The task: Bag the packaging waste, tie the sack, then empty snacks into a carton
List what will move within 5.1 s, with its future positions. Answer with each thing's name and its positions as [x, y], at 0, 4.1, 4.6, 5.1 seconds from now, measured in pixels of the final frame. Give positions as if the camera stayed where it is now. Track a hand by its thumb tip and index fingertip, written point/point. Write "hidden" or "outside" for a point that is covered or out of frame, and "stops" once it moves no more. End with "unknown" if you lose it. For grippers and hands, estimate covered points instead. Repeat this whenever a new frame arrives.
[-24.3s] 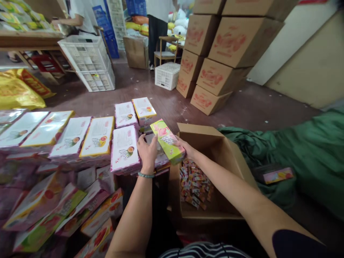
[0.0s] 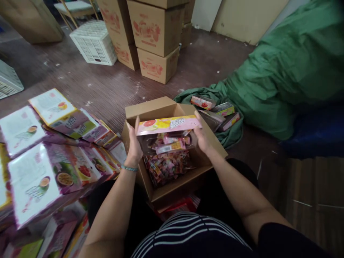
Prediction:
left hand: [132, 125]/[145, 117] [120, 149]/[123, 148] [114, 150]/[120, 146] [100, 156]/[91, 150]

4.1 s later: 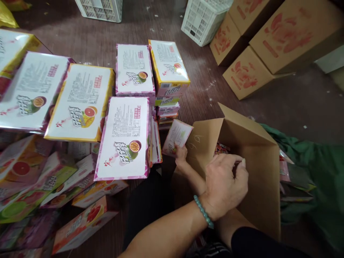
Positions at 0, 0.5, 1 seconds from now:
left hand: [244, 164]/[248, 165] [273, 176]/[274, 173] [222, 155]/[217, 140]

